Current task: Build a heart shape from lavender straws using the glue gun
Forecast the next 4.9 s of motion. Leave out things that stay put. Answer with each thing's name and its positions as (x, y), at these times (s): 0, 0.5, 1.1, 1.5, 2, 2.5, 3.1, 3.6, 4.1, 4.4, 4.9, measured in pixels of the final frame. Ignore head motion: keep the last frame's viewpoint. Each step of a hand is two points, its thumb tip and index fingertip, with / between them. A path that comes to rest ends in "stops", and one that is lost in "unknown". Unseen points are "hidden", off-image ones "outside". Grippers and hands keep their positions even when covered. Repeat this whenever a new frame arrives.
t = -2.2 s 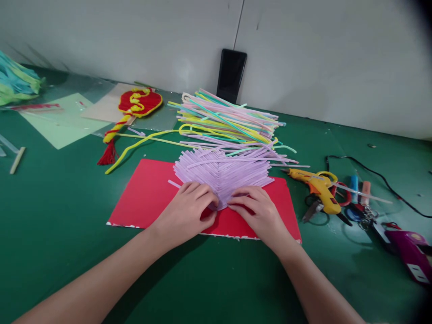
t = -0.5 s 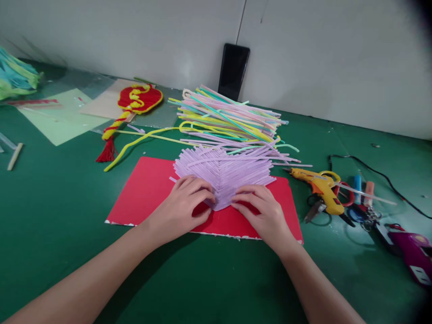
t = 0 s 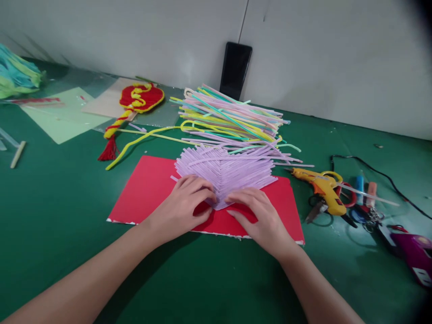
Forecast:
left hand: (209, 207)/(216, 204) (209, 207)/(217, 204) (209, 207)/(216, 204) (209, 206)/(216, 205) (209, 207)/(216, 204) (210, 207)/(216, 204) (209, 207)/(216, 204) (215, 205)/(219, 194) (204, 195)/(205, 200) (209, 198)/(209, 201) (211, 199)/(210, 204)
right hand: (233, 211)/(228, 198) (232, 211)/(225, 205) (233, 216)/(228, 208) (247, 204)/(237, 203) (242, 207)/(234, 205) (237, 211)/(230, 208) (241, 209)/(232, 205) (232, 190)/(224, 198) (218, 192)/(208, 194) (233, 176)/(227, 173) (249, 157)/(247, 158)

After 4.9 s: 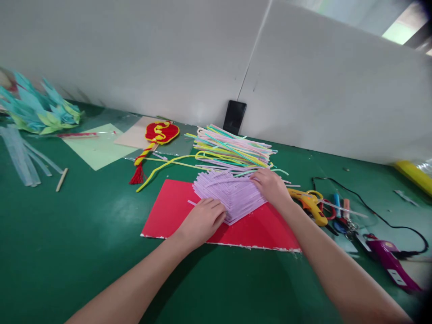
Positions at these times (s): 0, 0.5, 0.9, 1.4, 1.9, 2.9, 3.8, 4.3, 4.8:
yellow glue gun: (310, 202) (310, 202) (310, 202) (310, 202) (307, 199) (314, 189) (321, 190) (327, 190) (309, 187)
left hand: (226, 214)/(224, 219) (225, 214)/(224, 220) (224, 215)/(225, 219) (226, 221)/(225, 223) (203, 187)/(205, 188) (223, 208)/(226, 190) (223, 208)/(228, 189) (239, 232)/(239, 206) (233, 220)/(239, 210)
right hand: (251, 179)/(249, 180) (249, 175)/(246, 176) (248, 156)/(246, 157) (279, 173)/(280, 173) (312, 199)/(313, 205) (315, 193)/(317, 198) (322, 196)/(322, 201) (323, 198)/(328, 201) (299, 196)/(304, 194)

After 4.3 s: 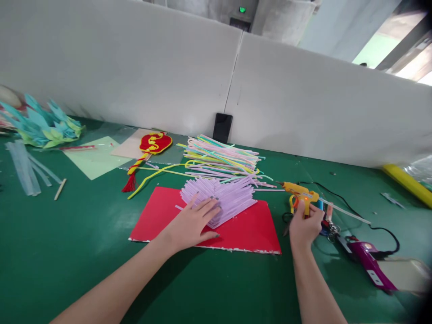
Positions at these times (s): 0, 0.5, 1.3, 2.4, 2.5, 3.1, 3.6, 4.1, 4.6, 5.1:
yellow glue gun: (304, 194) (288, 197) (287, 199) (278, 193) (278, 193) (277, 193) (273, 193) (272, 193) (273, 193) (288, 191)
left hand: (220, 235)/(223, 211) (216, 225)/(223, 214) (220, 213)/(225, 210) (230, 217)/(225, 210) (230, 217)/(226, 210) (231, 216)/(226, 211) (231, 217)/(226, 212) (230, 218)/(226, 212) (230, 220)/(226, 212) (227, 217)/(225, 212)
right hand: (301, 202)/(308, 204) (276, 200)/(283, 198) (274, 200)/(275, 203) (272, 198)/(269, 199) (272, 198)/(269, 200) (272, 197)/(269, 198) (269, 199)/(267, 201) (269, 200)/(266, 201) (269, 200)/(267, 201) (284, 199)/(277, 194)

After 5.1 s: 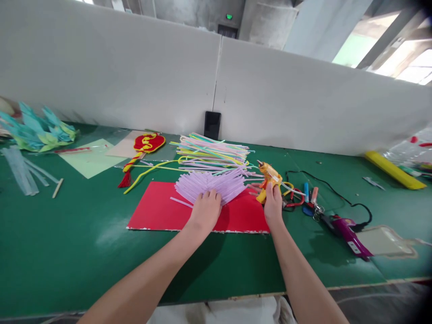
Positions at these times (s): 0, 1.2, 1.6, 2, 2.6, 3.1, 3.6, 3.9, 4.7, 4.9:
yellow glue gun: (271, 176) (268, 176) (266, 181) (267, 186) (267, 190) stops
right hand: (269, 183)/(264, 181) (267, 183)/(263, 188) (267, 185)/(266, 191) (269, 188)/(272, 191) (246, 176)/(246, 177) (249, 170)/(249, 174) (248, 163)/(248, 167) (252, 168)/(252, 168) (236, 192)/(235, 192) (236, 190)/(234, 191)

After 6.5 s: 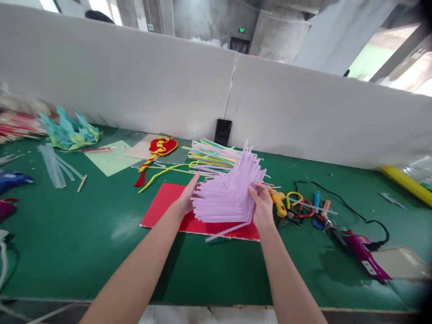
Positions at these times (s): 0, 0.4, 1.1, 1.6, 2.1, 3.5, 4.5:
lavender straw heart: (229, 194) (227, 196) (230, 193) (231, 192) (225, 207) (227, 199) (237, 183)
left hand: (203, 173)/(213, 186) (208, 195)/(212, 183) (209, 190)/(211, 182) (212, 193)/(212, 187) (210, 186)/(210, 192) (202, 173)/(210, 187) (217, 190)/(215, 186)
right hand: (251, 188)/(255, 186) (250, 187)/(261, 175) (244, 190)/(245, 185) (244, 190)/(245, 183) (239, 195)/(238, 191) (242, 191)/(241, 188) (254, 186)/(252, 181)

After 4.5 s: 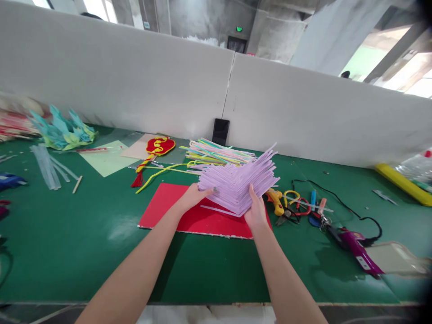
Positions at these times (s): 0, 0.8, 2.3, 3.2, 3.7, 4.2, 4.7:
lavender straw heart: (235, 183) (230, 182) (224, 176) (227, 182) (226, 174) (221, 192) (219, 189)
left hand: (215, 190)/(213, 185) (210, 183)/(208, 181) (215, 185)/(216, 178) (206, 182)/(209, 177) (186, 166)/(208, 174) (198, 176)/(207, 188) (212, 183)/(215, 186)
right hand: (251, 185)/(250, 180) (263, 184)/(253, 177) (236, 191)/(235, 184) (244, 189)/(244, 183) (240, 190)/(242, 179) (242, 190)/(240, 181) (240, 189)/(235, 183)

